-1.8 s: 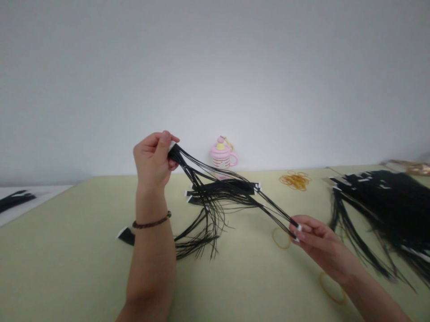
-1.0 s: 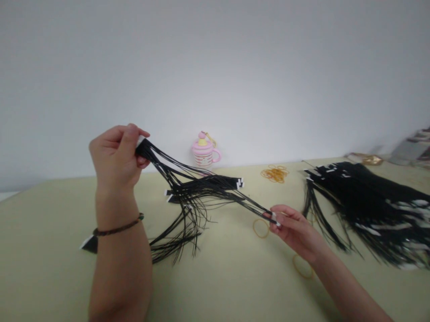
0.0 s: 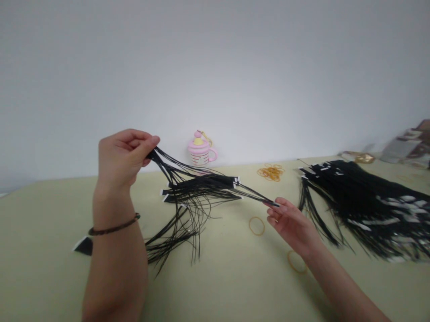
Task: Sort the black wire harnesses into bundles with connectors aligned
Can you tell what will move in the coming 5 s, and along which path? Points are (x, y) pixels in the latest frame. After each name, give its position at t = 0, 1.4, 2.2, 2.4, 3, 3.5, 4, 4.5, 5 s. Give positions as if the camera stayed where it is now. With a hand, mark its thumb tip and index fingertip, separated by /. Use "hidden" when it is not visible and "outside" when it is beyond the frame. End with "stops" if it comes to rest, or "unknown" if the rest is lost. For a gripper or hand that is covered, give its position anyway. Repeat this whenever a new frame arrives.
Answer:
black wire harness with white connectors: (188, 183) (218, 213) (205, 205) (210, 212) (196, 191) (204, 183) (199, 186) (199, 189) (195, 187)
left hand: (159, 140)/(154, 139) (235, 172)/(231, 184) (215, 156)/(215, 166) (226, 172)/(223, 183) (187, 152)/(189, 156) (175, 144)/(177, 146) (169, 142)/(172, 144) (172, 145)/(174, 147) (165, 144)/(166, 145)
right hand: (279, 207)/(276, 202) (244, 177)/(250, 181) (244, 180)/(244, 184) (242, 187)/(243, 193) (300, 169)/(298, 172) (283, 204)/(283, 206) (282, 210)/(282, 211) (276, 211)/(277, 213) (272, 218)/(271, 220)

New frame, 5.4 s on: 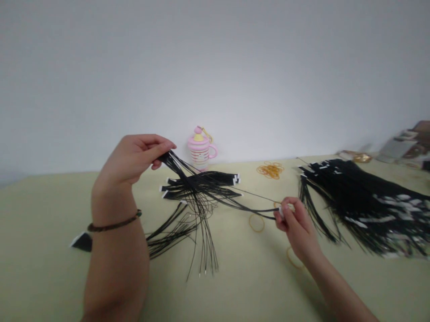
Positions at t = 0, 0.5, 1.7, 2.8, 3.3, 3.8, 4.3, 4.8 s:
black wire harness with white connectors: (199, 188) (193, 201) (216, 200) (230, 196) (230, 196) (228, 188) (225, 188) (233, 189)
left hand: (177, 147)/(178, 149) (182, 162)/(184, 166) (218, 160)/(219, 154) (229, 166)/(232, 153) (229, 165)/(232, 156) (221, 158)/(221, 152) (220, 163)/(221, 159) (232, 178)/(227, 165)
right hand: (283, 203)/(284, 207) (311, 169)/(314, 169) (277, 221)/(279, 229) (302, 213)/(300, 215) (304, 213)/(303, 215) (300, 210)/(301, 216) (302, 206)/(304, 211) (303, 209)/(304, 213)

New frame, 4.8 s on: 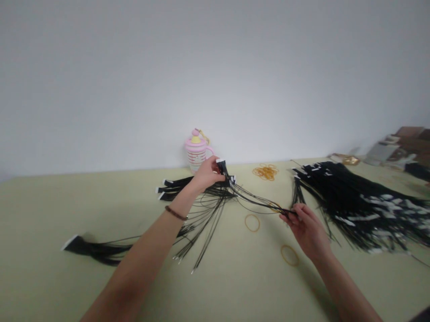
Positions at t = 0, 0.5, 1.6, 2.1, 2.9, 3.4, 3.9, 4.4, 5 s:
black wire harness with white connectors: (230, 190) (231, 187) (230, 188) (230, 188) (233, 189) (232, 189) (236, 200) (250, 217) (249, 213)
left hand: (229, 179)/(224, 166) (228, 169)/(216, 175) (224, 171)/(227, 171) (226, 166)/(226, 173) (229, 168)/(228, 172) (226, 171)/(226, 170) (236, 173)/(236, 172) (260, 191)/(265, 195) (262, 191)/(259, 195)
right hand: (295, 208)/(297, 212) (297, 210)/(296, 214) (298, 211)/(298, 213) (300, 210)/(300, 213) (302, 210)/(302, 213) (301, 209)/(301, 212) (317, 189)/(317, 194) (272, 159)/(271, 165) (263, 164)/(263, 174)

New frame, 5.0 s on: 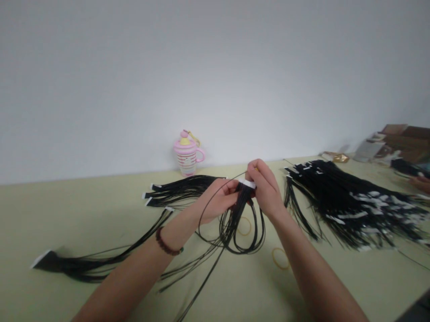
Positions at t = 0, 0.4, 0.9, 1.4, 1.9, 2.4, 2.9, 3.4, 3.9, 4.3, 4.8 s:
black wire harness with white connectors: (235, 219) (232, 218) (224, 216) (231, 226) (223, 214) (216, 204) (212, 201) (208, 194) (208, 196) (223, 197) (237, 218)
left hand: (249, 195)/(246, 200) (249, 190)/(247, 193) (229, 174)/(236, 174) (252, 198)/(249, 203) (236, 177)/(239, 181) (227, 172)/(228, 172) (215, 165)/(215, 171) (210, 156)/(211, 163) (210, 160)/(209, 163) (225, 174)/(224, 181) (244, 195)/(244, 198)
right hand: (249, 167)/(249, 177) (249, 168)/(249, 178) (267, 159)/(270, 165) (263, 161)/(263, 167) (275, 155)/(278, 162) (233, 184)/(233, 188) (226, 193)/(229, 200) (217, 207)/(219, 211) (218, 204)/(217, 204) (260, 168)/(257, 178) (255, 167)/(257, 170)

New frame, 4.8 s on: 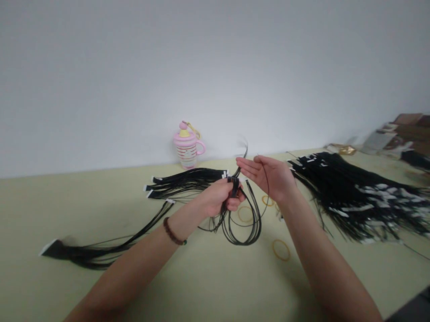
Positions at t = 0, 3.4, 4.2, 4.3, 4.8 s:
black wire harness with white connectors: (236, 210) (249, 231) (248, 225) (248, 226) (247, 237)
left hand: (244, 187)/(244, 190) (254, 209)/(257, 209) (251, 205)/(255, 202) (252, 206)/(255, 204) (257, 206)/(259, 213)
right hand: (256, 158)/(258, 161) (282, 167)/(285, 167) (256, 198)/(254, 192) (253, 198)/(249, 191) (257, 194)/(252, 194)

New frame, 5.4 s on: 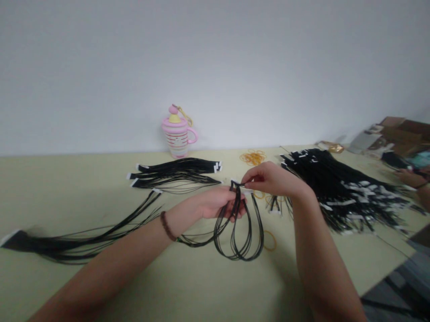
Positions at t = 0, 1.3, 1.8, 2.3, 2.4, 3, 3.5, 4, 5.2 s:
black wire harness with white connectors: (234, 224) (209, 187) (186, 177) (187, 194) (199, 202) (215, 209) (212, 200) (218, 200) (201, 227)
left hand: (248, 197)/(249, 204) (207, 165)/(217, 157) (167, 129)/(174, 124) (170, 130)/(174, 123) (182, 136)/(189, 128) (211, 123)/(209, 130) (172, 63)/(176, 93) (165, 51)/(182, 86) (201, 128)/(197, 140)
right hand: (249, 185)/(243, 188) (244, 156)/(242, 162) (267, 168)/(255, 157) (271, 274)/(273, 280) (264, 294)/(262, 297) (250, 304)/(245, 289) (241, 294)/(252, 290) (225, 295)/(231, 293) (222, 210)/(232, 185)

